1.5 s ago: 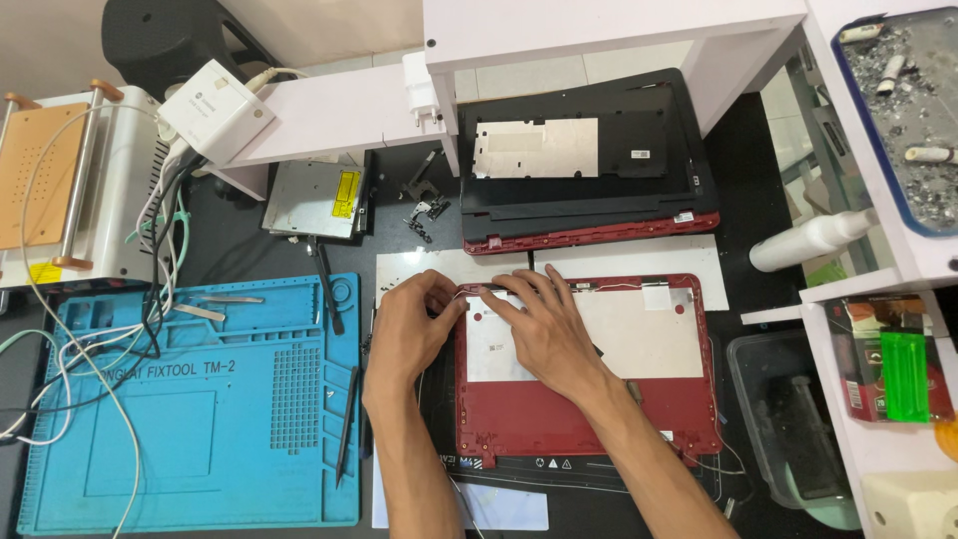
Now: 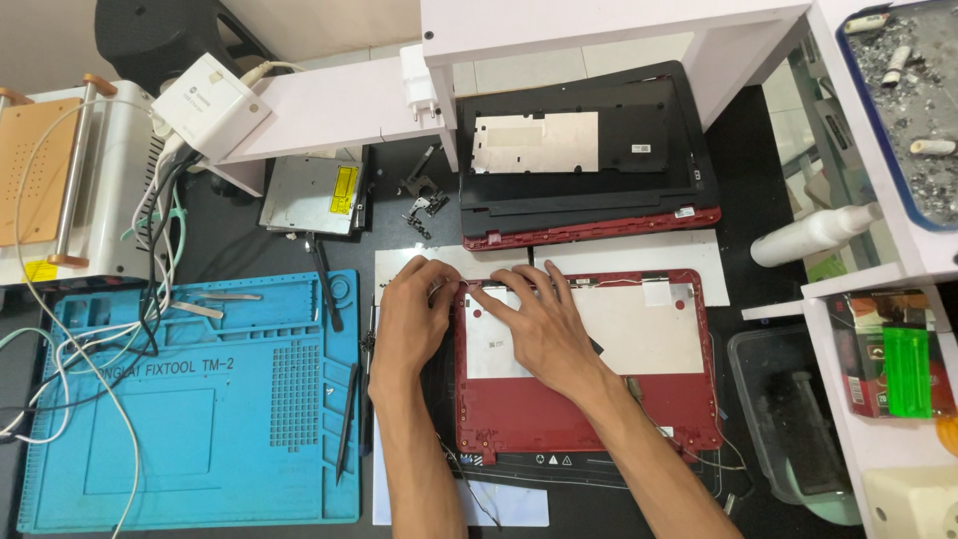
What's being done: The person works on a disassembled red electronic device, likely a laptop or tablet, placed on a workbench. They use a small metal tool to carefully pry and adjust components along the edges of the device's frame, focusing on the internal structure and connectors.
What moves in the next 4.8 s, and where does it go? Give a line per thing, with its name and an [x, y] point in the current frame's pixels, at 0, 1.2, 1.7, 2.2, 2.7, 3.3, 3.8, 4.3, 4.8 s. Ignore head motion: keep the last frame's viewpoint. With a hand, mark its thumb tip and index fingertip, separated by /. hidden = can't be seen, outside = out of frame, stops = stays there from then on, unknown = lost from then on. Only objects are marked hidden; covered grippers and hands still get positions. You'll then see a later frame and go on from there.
thin white antenna wire: [448, 299] [412, 432] [455, 296] [452, 306] [449, 305] [450, 299] [455, 287] [460, 286] [463, 283]
left hand: [451, 287]/[454, 279] [439, 309]/[457, 288] [441, 307]/[450, 298] [443, 321]/[454, 299] [440, 310]/[442, 302] [445, 304]/[443, 301] [455, 283]/[447, 285] [458, 289]/[454, 284] [459, 284]/[456, 281]

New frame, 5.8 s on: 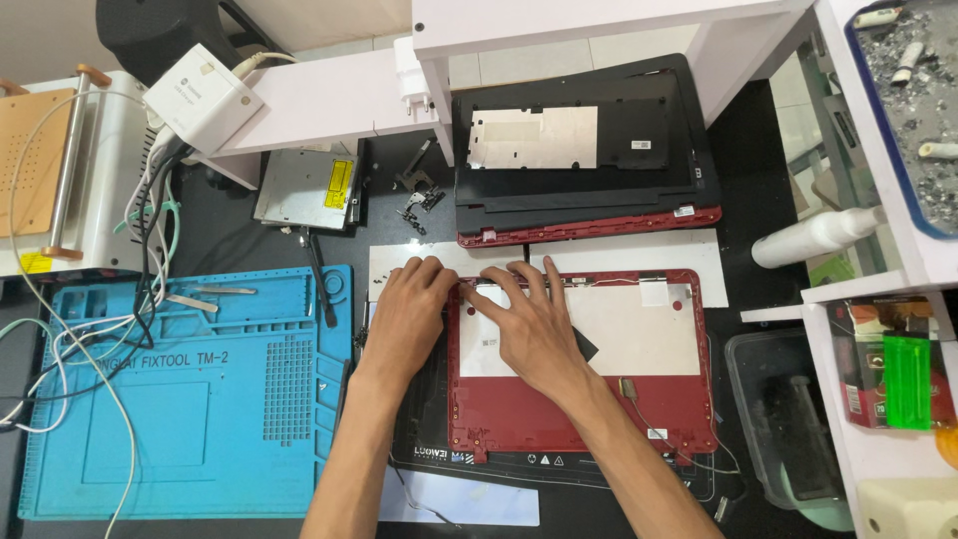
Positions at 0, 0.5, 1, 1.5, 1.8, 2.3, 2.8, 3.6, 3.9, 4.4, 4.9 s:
left hand: [434, 300]/[449, 282] [439, 293]/[447, 283] [443, 299]/[451, 281] [443, 290]/[449, 276] [446, 293]/[448, 279] [435, 305]/[448, 285] [429, 311]/[444, 287] [429, 307]/[439, 295] [442, 303]/[448, 293] [434, 316]/[449, 292] [428, 328]/[443, 304]

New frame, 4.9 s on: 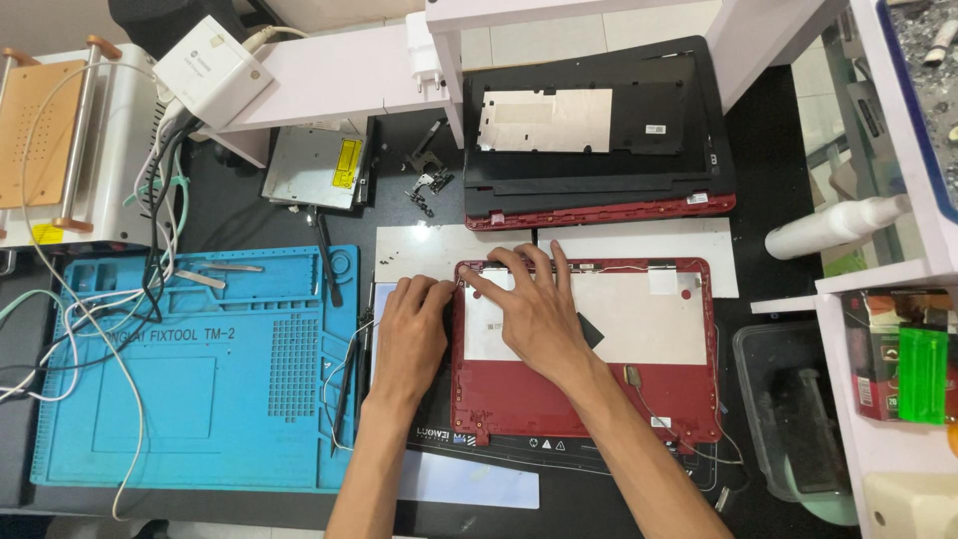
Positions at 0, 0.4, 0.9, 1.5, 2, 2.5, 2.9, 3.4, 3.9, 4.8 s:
thin white antenna wire: [358, 331] [360, 328] [355, 324] [355, 316] [357, 321] [369, 346] [368, 346] [376, 358] [383, 384] [375, 386]
left hand: [435, 309]/[451, 285] [431, 308]/[448, 282] [437, 305]/[448, 279] [437, 301]/[446, 278] [433, 302]/[452, 269] [445, 315]/[462, 279] [446, 320]/[460, 282] [452, 314]/[463, 296] [459, 326]/[470, 297] [447, 322]/[449, 311]
right hand: [523, 303]/[465, 274] [523, 303]/[464, 274] [521, 303]/[464, 276] [521, 304]/[466, 280] [522, 307]/[465, 282] [520, 310]/[473, 286] [518, 309]/[471, 288] [517, 310]/[477, 295] [517, 313]/[476, 293] [520, 309]/[461, 294]

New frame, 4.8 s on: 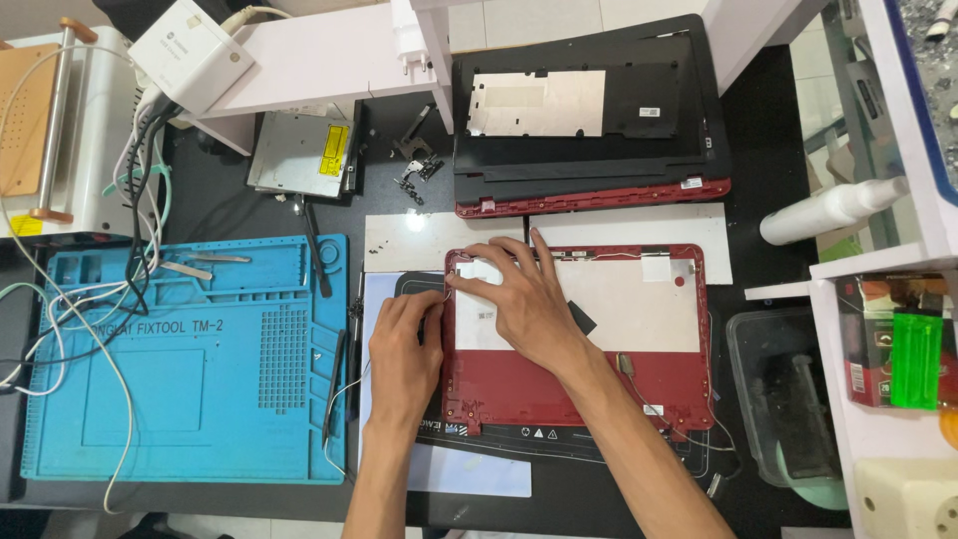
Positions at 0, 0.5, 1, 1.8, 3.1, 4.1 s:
thin white antenna wire: [362, 374] [362, 366] [362, 370] [366, 366] [375, 409] [372, 423]
left hand: [437, 310]/[438, 298] [433, 321]/[443, 301] [434, 308]/[434, 301] [434, 315]/[434, 307] [433, 339]/[445, 315] [442, 338]/[433, 330]
right hand: [511, 296]/[452, 281] [510, 296]/[452, 282] [511, 300]/[456, 295] [508, 303]/[451, 306] stops

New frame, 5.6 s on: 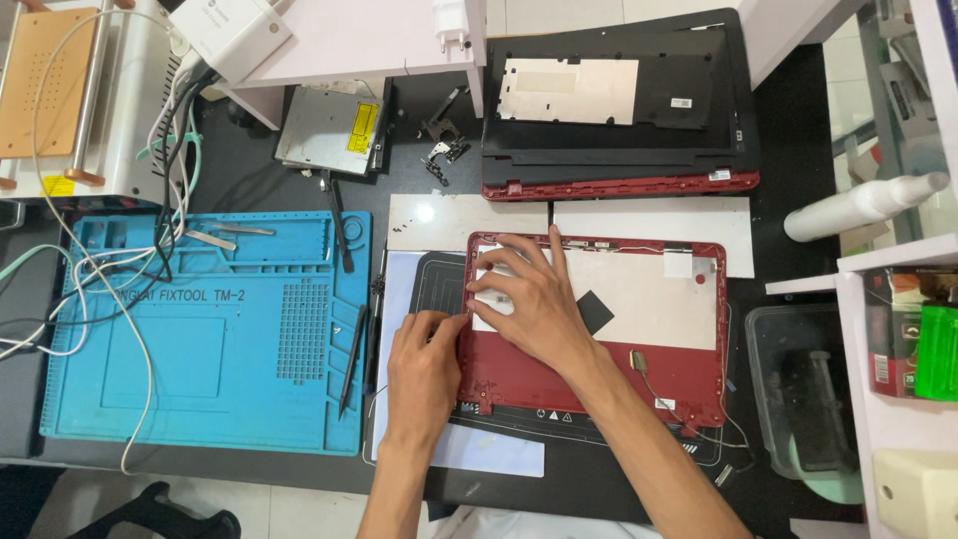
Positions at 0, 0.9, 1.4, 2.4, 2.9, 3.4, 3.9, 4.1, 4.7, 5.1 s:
thin white antenna wire: [382, 389] [391, 411] [452, 346] [456, 349] [456, 355] [453, 365] [455, 365] [452, 369] stops
left hand: [451, 338]/[462, 316] [452, 366]/[462, 326] [447, 357]/[453, 344] [444, 371]/[452, 348] [448, 380]/[454, 355] [440, 401]/[451, 366] [439, 408]/[453, 364] [438, 396]/[449, 370] [438, 409]/[451, 369] [436, 415]/[449, 373]
right hand: [472, 307]/[474, 295] [469, 321]/[471, 296] [466, 327]/[471, 297] [465, 333]/[471, 295] [463, 340]/[471, 293] [461, 343]/[469, 292] [460, 351]/[469, 292] [460, 352]/[469, 288] [459, 364]/[469, 282] [457, 369]/[468, 282]

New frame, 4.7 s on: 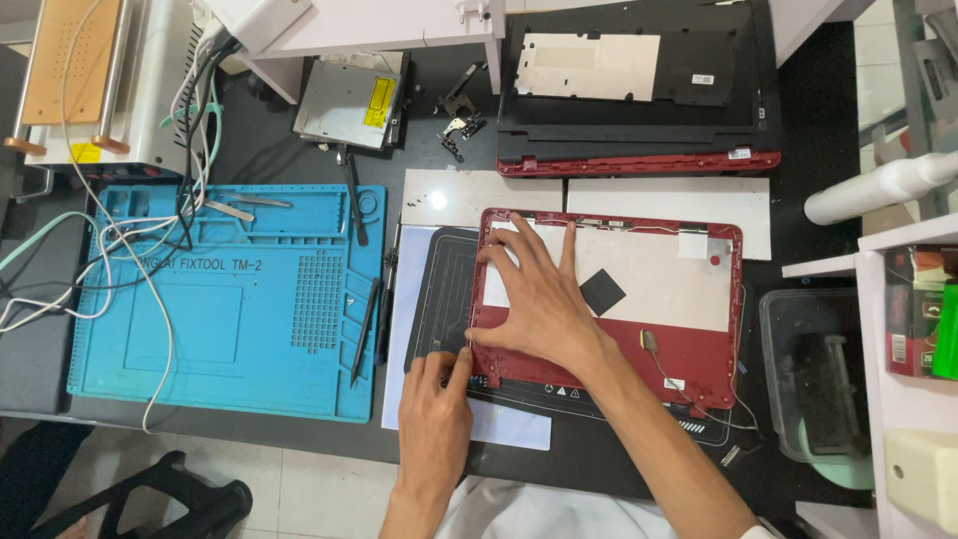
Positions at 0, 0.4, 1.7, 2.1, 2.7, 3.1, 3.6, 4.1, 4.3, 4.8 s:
left hand: [451, 387]/[465, 347] [449, 392]/[463, 351] [461, 363]/[462, 346] [463, 368]/[461, 355] [465, 356]/[458, 367] [463, 365]/[457, 362] [460, 380]/[457, 366] [458, 382]/[457, 366] [460, 376]/[458, 369] [473, 390]/[474, 366]

